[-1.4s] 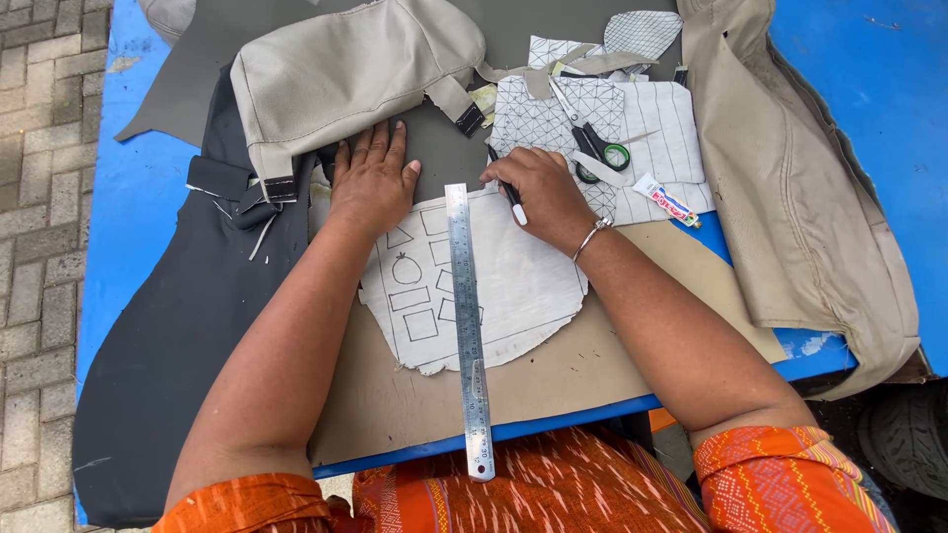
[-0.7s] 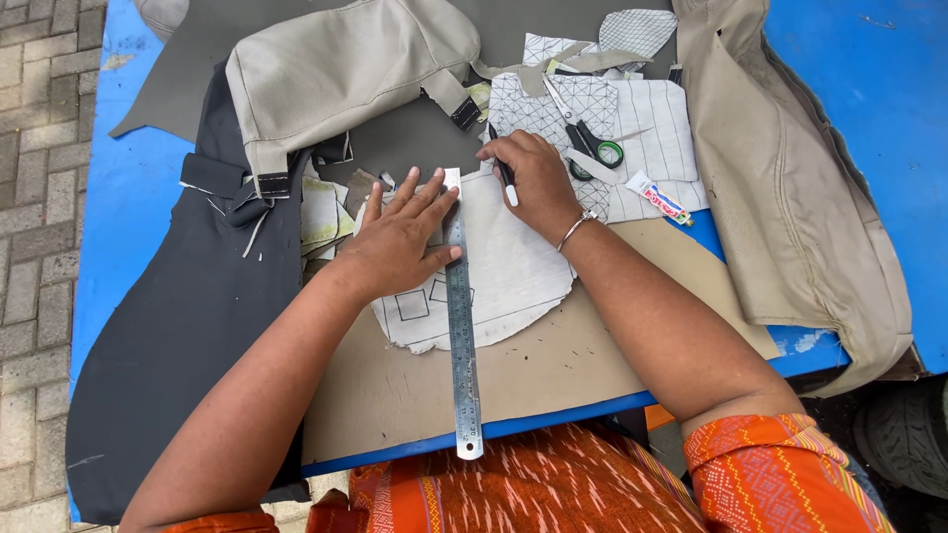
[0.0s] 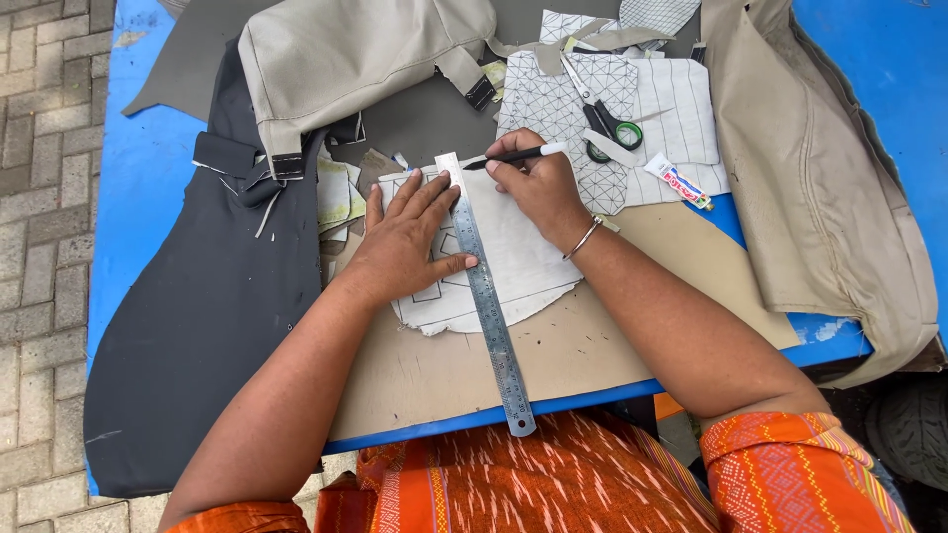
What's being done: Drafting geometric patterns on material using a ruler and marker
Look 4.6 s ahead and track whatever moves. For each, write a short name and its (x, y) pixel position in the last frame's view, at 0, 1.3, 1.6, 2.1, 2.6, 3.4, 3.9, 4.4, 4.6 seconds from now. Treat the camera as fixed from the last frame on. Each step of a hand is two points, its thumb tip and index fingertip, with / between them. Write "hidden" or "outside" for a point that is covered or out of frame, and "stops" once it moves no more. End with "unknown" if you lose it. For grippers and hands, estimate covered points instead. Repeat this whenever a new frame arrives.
steel ruler: (484, 293) (494, 312) stops
black marker with white end: (514, 155) (523, 175) (528, 178) (545, 154) (538, 162) (484, 172) (478, 164) (526, 162) (540, 170)
left hand: (476, 261)/(458, 190) (489, 279)/(469, 209) (488, 278)/(469, 209) (492, 265)/(469, 207) (489, 222)/(462, 169) (467, 187)/(448, 158) (462, 181)/(444, 155) (467, 212)/(451, 164) (459, 233)/(449, 179)
right hand: (491, 163)/(489, 153) (506, 171)/(497, 163) (501, 175)/(497, 167) (527, 148)/(517, 132) (516, 155)/(506, 130) (472, 170)/(475, 145) (468, 161)/(462, 139) (497, 155)/(487, 140) (517, 159)/(502, 145)

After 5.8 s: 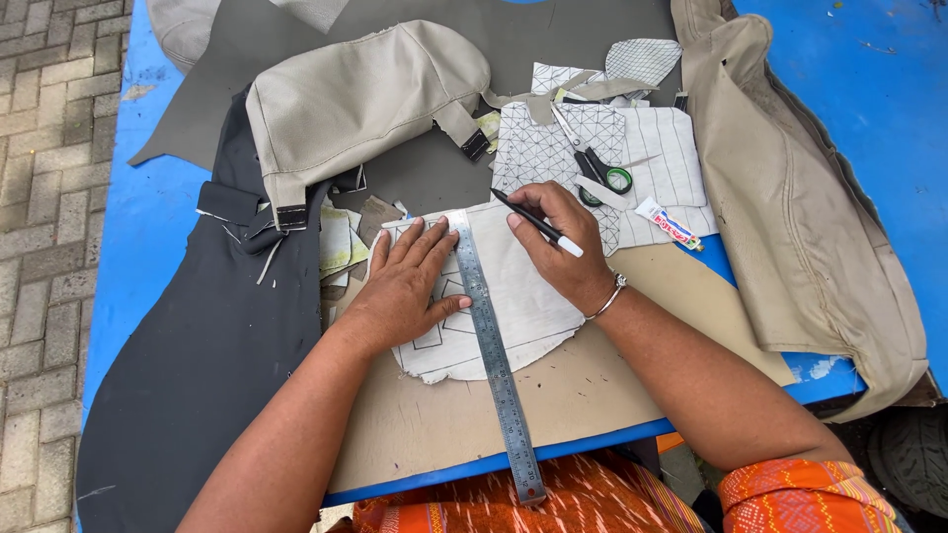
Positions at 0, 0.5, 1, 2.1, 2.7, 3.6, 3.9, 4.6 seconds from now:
black marker with white end: (536, 222) (516, 229) (512, 233) (512, 232) (514, 226) (510, 228) (509, 227) (511, 218)
right hand: (514, 210)/(513, 200) (498, 219)/(488, 206) (495, 229)/(496, 216) (497, 230)/(494, 217) (501, 226)/(497, 215) (497, 226)/(493, 219) (497, 227)/(492, 219) (498, 221)/(486, 201)

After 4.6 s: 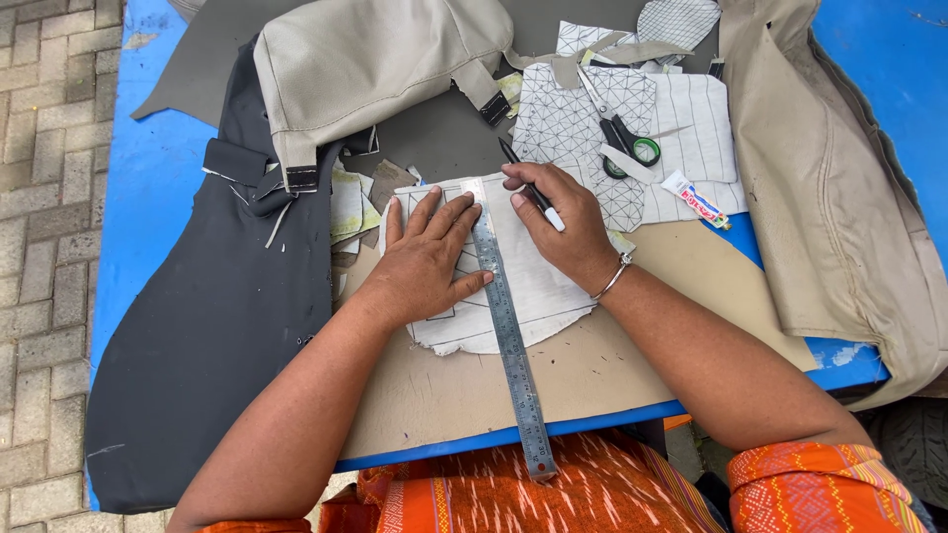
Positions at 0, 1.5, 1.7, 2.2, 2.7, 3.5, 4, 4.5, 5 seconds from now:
right hand: (517, 189)/(505, 167) (522, 195)/(518, 182) (520, 196)/(518, 186) (522, 198)/(525, 186) (522, 200)/(522, 191) (521, 192)/(517, 184) (517, 201)/(513, 192) (515, 202)/(512, 193) (525, 186)/(517, 173)

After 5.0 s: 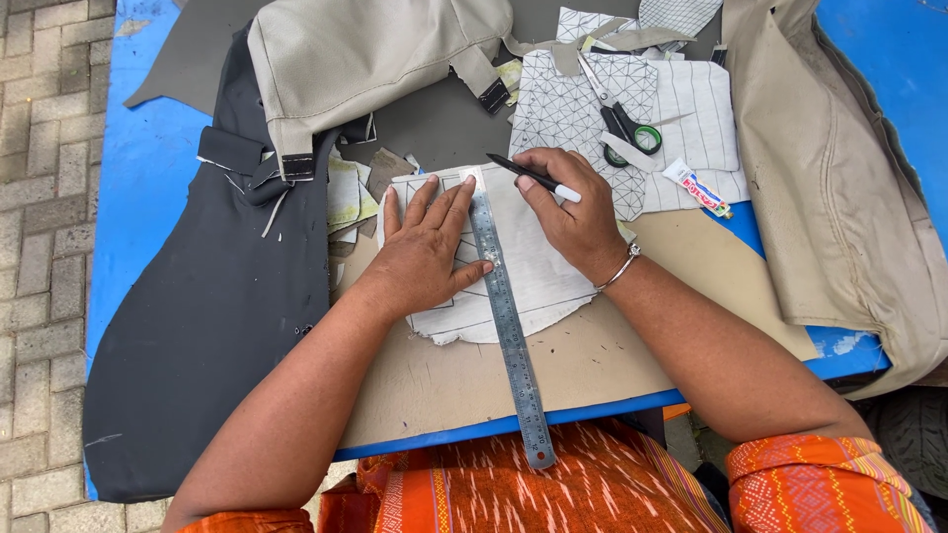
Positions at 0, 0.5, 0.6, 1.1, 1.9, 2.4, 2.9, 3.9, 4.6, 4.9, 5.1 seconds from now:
steel ruler: (505, 315) (505, 316) (505, 315) (505, 317) (504, 314) (504, 314) (499, 311) (455, 301) (433, 298) stops
black marker with white end: (533, 176) (532, 189) (530, 190) (524, 192) (529, 204) (529, 206) (551, 181) (541, 190) (542, 192) (545, 179) (546, 172)
left hand: (487, 266)/(470, 186) (488, 268)/(476, 200) (488, 268)/(476, 200) (488, 266)/(476, 201) (488, 265)/(475, 200) (488, 266)/(476, 200) (498, 268)/(476, 198) (473, 260)/(475, 202) (457, 260)/(473, 204) stops
right hand: (525, 173)/(517, 160) (516, 188)/(515, 179) (512, 188)/(511, 179) (507, 189)/(506, 181) (511, 203)/(512, 197) (510, 205)/(514, 200) (531, 180)/(530, 173) (522, 193)/(520, 186) (521, 194)/(518, 189) (527, 180)/(523, 177) (526, 173)/(524, 171)

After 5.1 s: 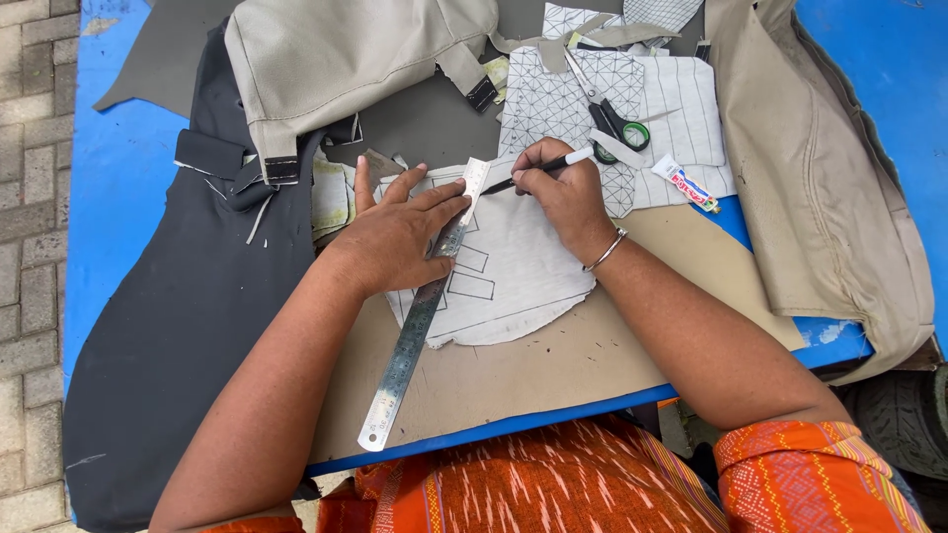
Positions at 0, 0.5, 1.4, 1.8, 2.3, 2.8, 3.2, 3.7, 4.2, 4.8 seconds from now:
steel ruler: (427, 301) (427, 301) (401, 243) (478, 169) (491, 178) (494, 193) stops
black marker with white end: (536, 172) (543, 157) (576, 140) (589, 136) (552, 182) (550, 163) (536, 156) (529, 161) stops
left hand: (447, 264)/(464, 204) (446, 266)/(463, 203) (422, 206)/(448, 159) (429, 138)/(387, 94) (473, 212)/(403, 138) (496, 234)/(473, 189) stops
right hand: (516, 173)/(514, 171) (524, 156)/(523, 155) (569, 131)/(550, 101) (572, 133)/(562, 95) (547, 201)/(527, 176) (533, 154)/(510, 142) (512, 162)/(506, 146) (507, 174)/(499, 157) (503, 173)/(497, 160) (510, 172)/(506, 163)

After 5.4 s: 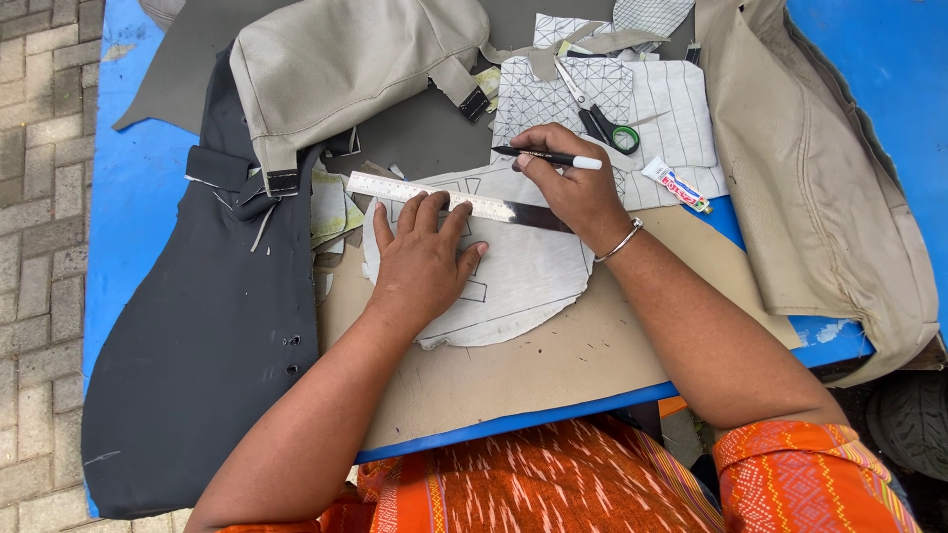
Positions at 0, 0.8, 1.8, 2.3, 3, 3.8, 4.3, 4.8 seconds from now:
steel ruler: (483, 207) (499, 205) (472, 255) (474, 256) (473, 256) (474, 257) (486, 250) (493, 239)
black marker with white end: (547, 155) (537, 192) (525, 198) (519, 200) (516, 214) (527, 206) (527, 207) (537, 187)
left hand: (480, 247)/(467, 207) (468, 238)/(453, 189) (465, 260)/(464, 221) (464, 264)/(465, 223) (463, 262)/(464, 223) (464, 264)/(463, 224) (487, 263)/(463, 218) (501, 250)/(454, 202)
right hand: (523, 152)/(512, 138) (516, 217)/(505, 189) (495, 207)/(494, 203) (491, 204)/(490, 199) (487, 216)/(488, 213) (497, 211)/(496, 208) (503, 199)/(489, 197) (504, 178)/(495, 166)

